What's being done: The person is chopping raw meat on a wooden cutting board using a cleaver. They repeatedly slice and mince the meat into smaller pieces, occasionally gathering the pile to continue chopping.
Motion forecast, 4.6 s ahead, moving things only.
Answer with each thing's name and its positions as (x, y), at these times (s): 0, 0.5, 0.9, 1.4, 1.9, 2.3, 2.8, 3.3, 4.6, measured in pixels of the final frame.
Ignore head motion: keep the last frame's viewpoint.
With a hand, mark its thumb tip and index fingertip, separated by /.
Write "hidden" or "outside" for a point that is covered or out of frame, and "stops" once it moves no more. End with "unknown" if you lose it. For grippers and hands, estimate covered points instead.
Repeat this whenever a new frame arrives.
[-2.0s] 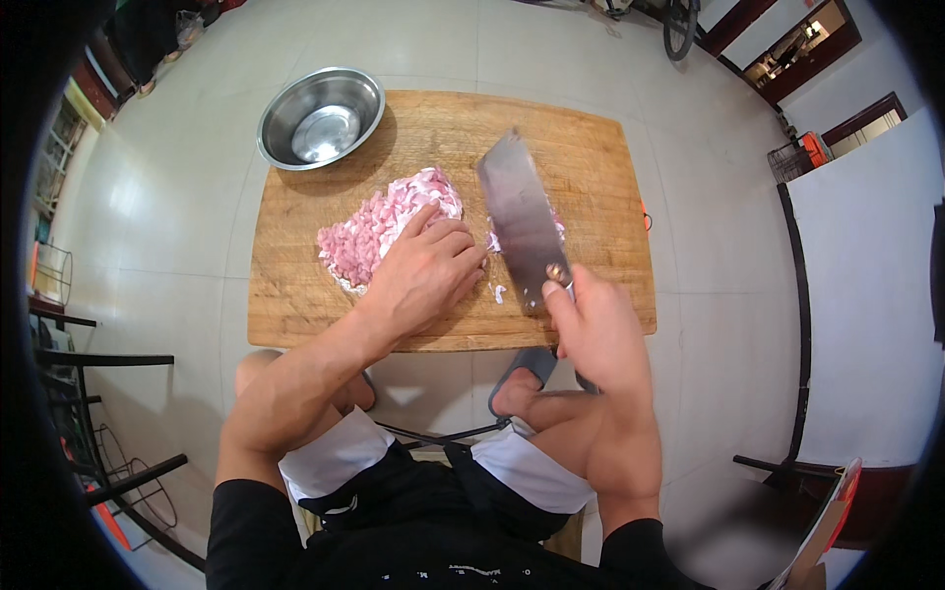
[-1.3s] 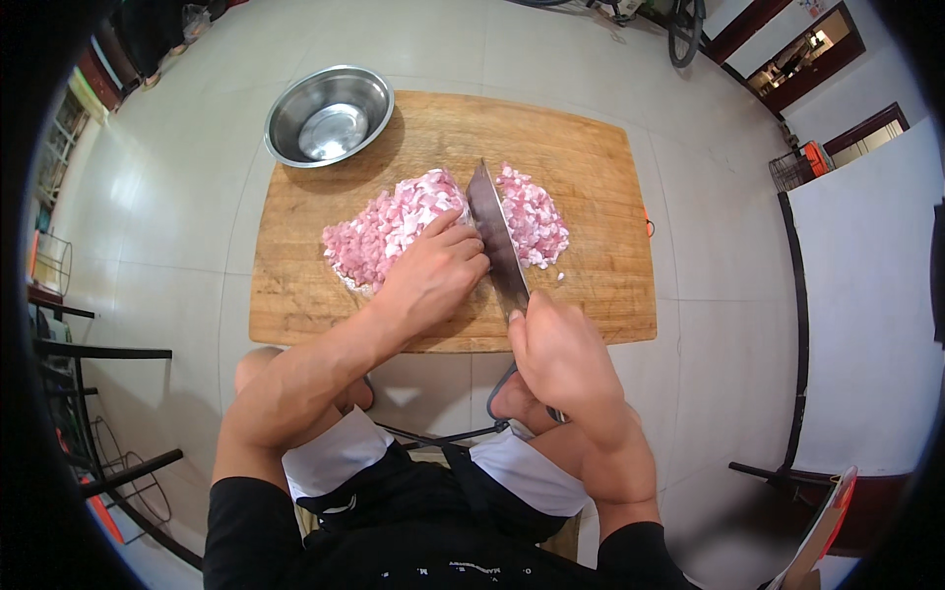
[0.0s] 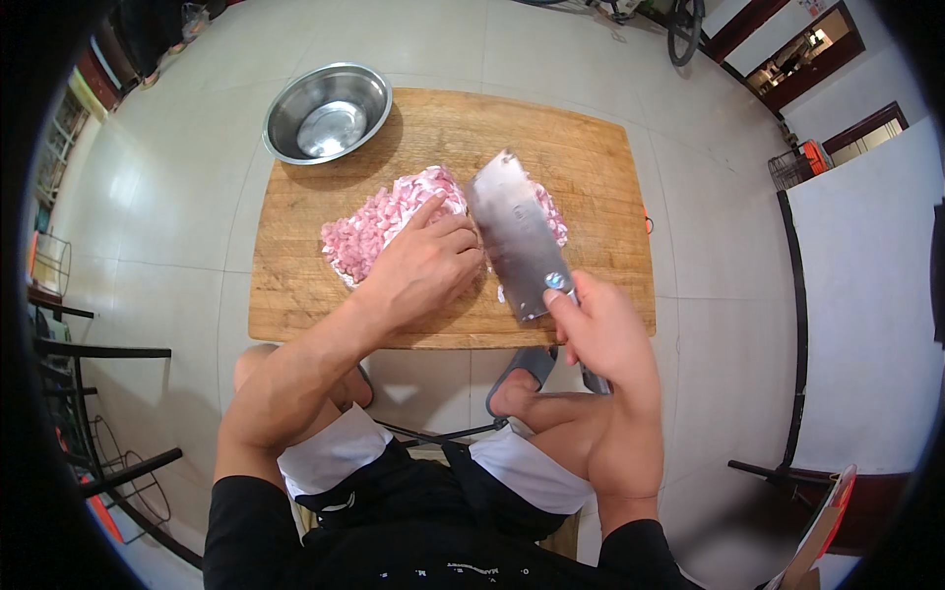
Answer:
steel meat cleaver: (520, 236) (527, 202) (538, 202) (519, 217) (527, 209) (513, 241) (494, 191) (525, 190) (531, 216)
left hand: (468, 275)/(472, 263) (468, 273)/(472, 257) (462, 272)/(470, 252) (457, 267)/(464, 248) (471, 268)/(483, 248) (471, 273)/(481, 255) (471, 279)/(483, 263) (469, 263)/(484, 230) (477, 232)/(474, 223)
right hand: (551, 292)/(556, 309) (553, 252)/(554, 262) (559, 264)/(566, 278) (545, 271)/(546, 278) (552, 268)/(566, 273) (544, 304)/(560, 309) (520, 252)/(534, 258) (544, 247)/(554, 254) (551, 277)/(566, 289)

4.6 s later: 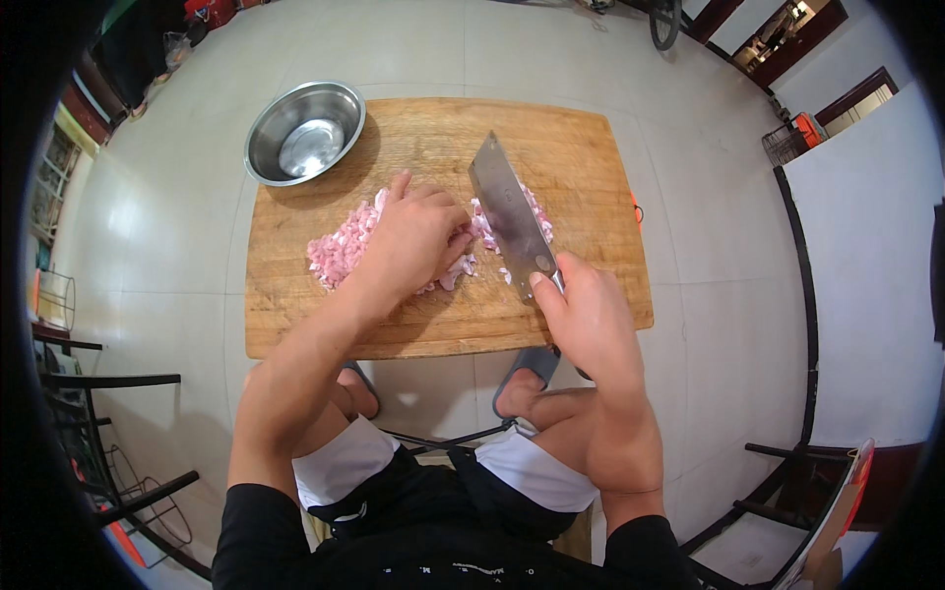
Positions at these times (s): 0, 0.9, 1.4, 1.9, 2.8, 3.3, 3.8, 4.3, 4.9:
steel meat cleaver: (512, 215) (471, 188) (519, 187) (503, 250) (516, 189) (497, 238) (487, 236) (509, 187) (497, 251)
left hand: (462, 236)/(459, 227) (467, 256)/(467, 250) (465, 255)/(465, 250) (465, 257)/(464, 254) (469, 272)/(468, 261) (465, 266)/(462, 260) (466, 270)/(465, 264) (472, 280)/(469, 271) (464, 266)/(462, 263)
right hand: (537, 276)/(554, 286) (500, 255)/(520, 261) (541, 234)/(548, 251) (540, 307)/(557, 313) (538, 232)/(540, 250) (533, 297)/(549, 305) (518, 298)/(534, 309) (529, 230)/(529, 245) (533, 308)/(551, 316)

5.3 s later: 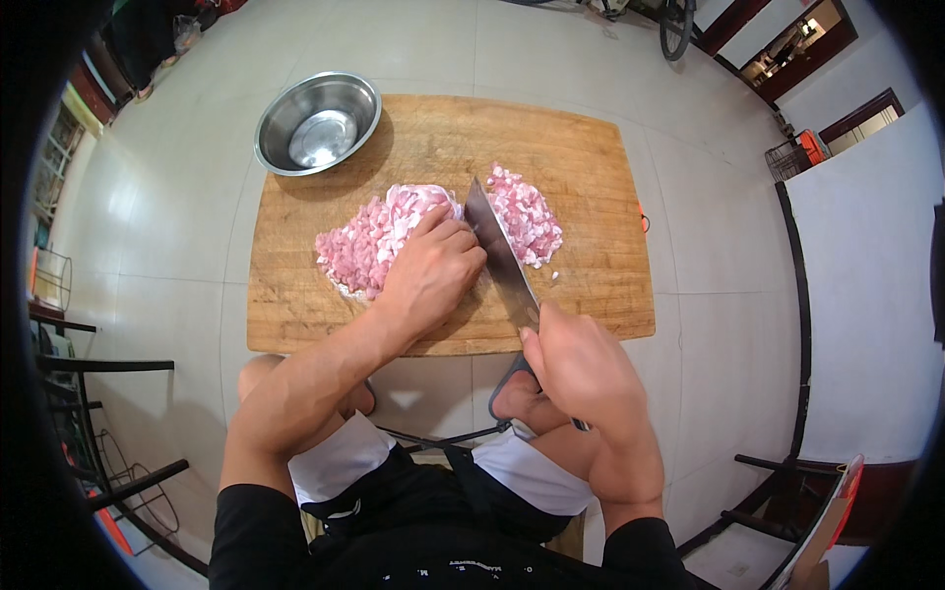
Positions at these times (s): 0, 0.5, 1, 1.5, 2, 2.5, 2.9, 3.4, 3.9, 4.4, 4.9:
steel meat cleaver: (501, 255) (491, 198) (528, 201) (497, 250) (481, 195) (518, 196) (535, 203) (527, 255) (546, 226) (556, 203) (539, 208)
left hand: (473, 269)/(468, 267) (475, 278)/(475, 273) (473, 268)/(472, 257) (468, 268)/(465, 261) (475, 276)/(470, 275) (469, 266)/(466, 258) (458, 228)/(451, 182) (454, 228)/(449, 193) (458, 264)/(456, 229) (451, 305)/(464, 273) (398, 250)/(413, 227)
right hand: (529, 338)/(552, 341) (512, 258)/(523, 265) (548, 260)/(557, 277) (524, 317)/(541, 328) (506, 264)/(519, 264) (546, 238)/(545, 253) (565, 262)/(571, 275) (570, 304)/(575, 317) (592, 266)/(600, 270) (594, 254)/(607, 267) (583, 261)/(594, 274)

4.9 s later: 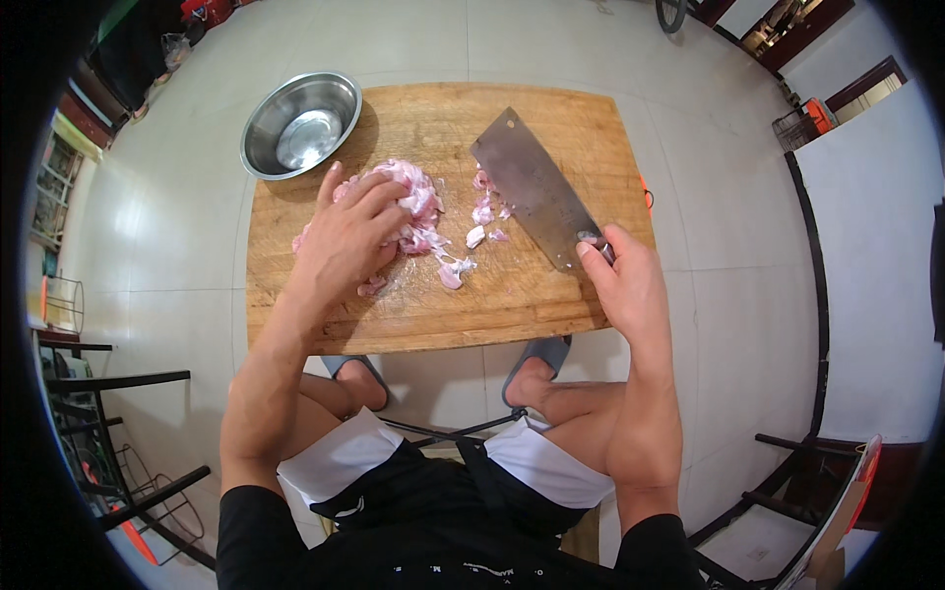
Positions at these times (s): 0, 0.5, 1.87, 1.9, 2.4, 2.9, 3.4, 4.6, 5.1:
steel meat cleaver: (534, 190) (519, 213) (512, 179) (510, 184) (513, 248) (481, 180) (495, 220) (477, 203) (523, 183)
left hand: (393, 244)/(406, 219) (469, 252)/(468, 243) (470, 266)/(472, 256) (470, 265)/(472, 256) (469, 262)/(469, 258) (470, 271)/(477, 257) (471, 269)/(472, 261) (468, 270)/(466, 263) (467, 255)/(463, 248)
right hand: (584, 244)/(598, 257) (554, 283)/(571, 290) (536, 239)/(550, 248) (537, 245)/(552, 254) (557, 312)/(577, 318) (510, 235)/(521, 246) (540, 297)/(549, 296) (511, 281)/(531, 285) (535, 268)/(540, 278)

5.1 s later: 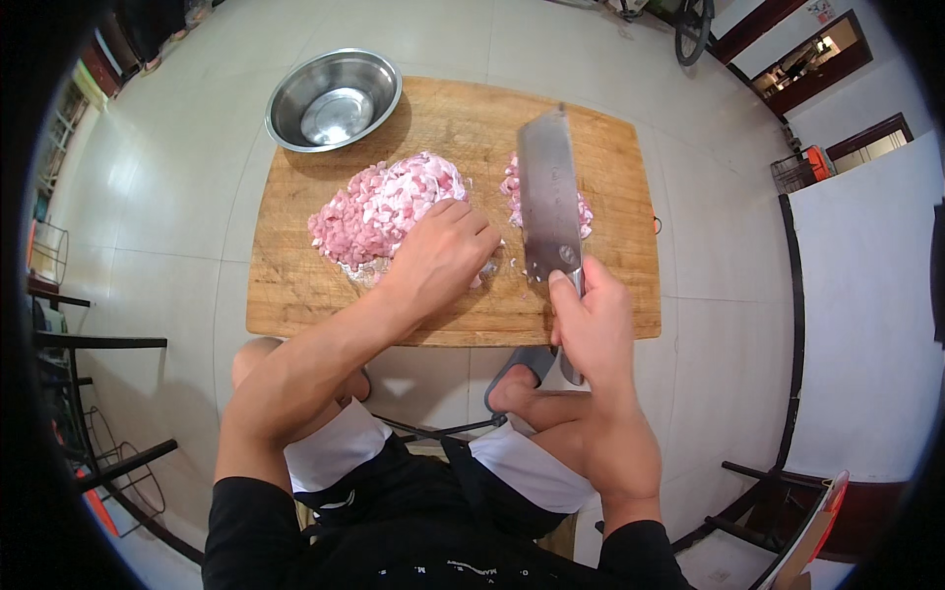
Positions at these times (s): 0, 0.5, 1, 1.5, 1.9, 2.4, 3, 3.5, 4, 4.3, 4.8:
steel meat cleaver: (549, 195) (532, 261) (503, 177) (526, 229) (532, 253) (512, 229) (542, 179) (515, 234) (517, 247) (513, 237) (530, 187)
right hand: (551, 277)/(553, 287) (566, 335)/(582, 341) (522, 239)/(528, 253) (555, 292)/(567, 311) (567, 321)/(580, 335) (539, 299)/(552, 316) (549, 233)/(549, 256) (541, 305)/(557, 320) (544, 314)/(562, 330) (529, 306)/(545, 325) (537, 252)/(543, 272)

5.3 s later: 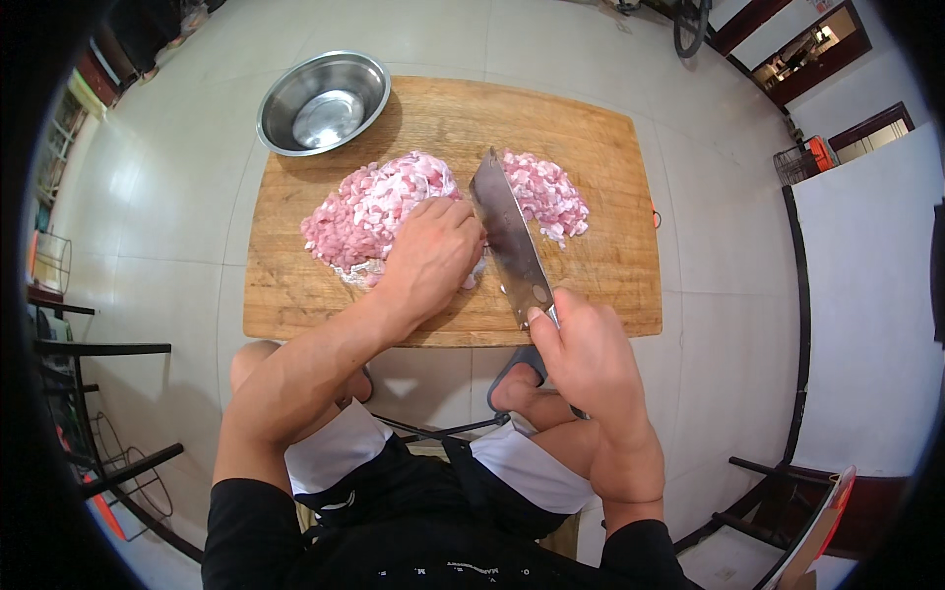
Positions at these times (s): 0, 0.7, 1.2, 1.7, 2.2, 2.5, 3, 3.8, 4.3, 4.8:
steel meat cleaver: (509, 239) (501, 186) (544, 182) (524, 226) (516, 247) (518, 234) (521, 239) (527, 185) (518, 222) (498, 178)
right hand: (533, 312)/(554, 326) (518, 251)/(526, 262) (568, 247)/(571, 268) (557, 284)/(567, 301) (555, 312)/(568, 325) (551, 296)/(557, 309) (552, 306)/(566, 318) (552, 230)/(554, 246) (552, 293)/(569, 299) (526, 238)/(538, 249)

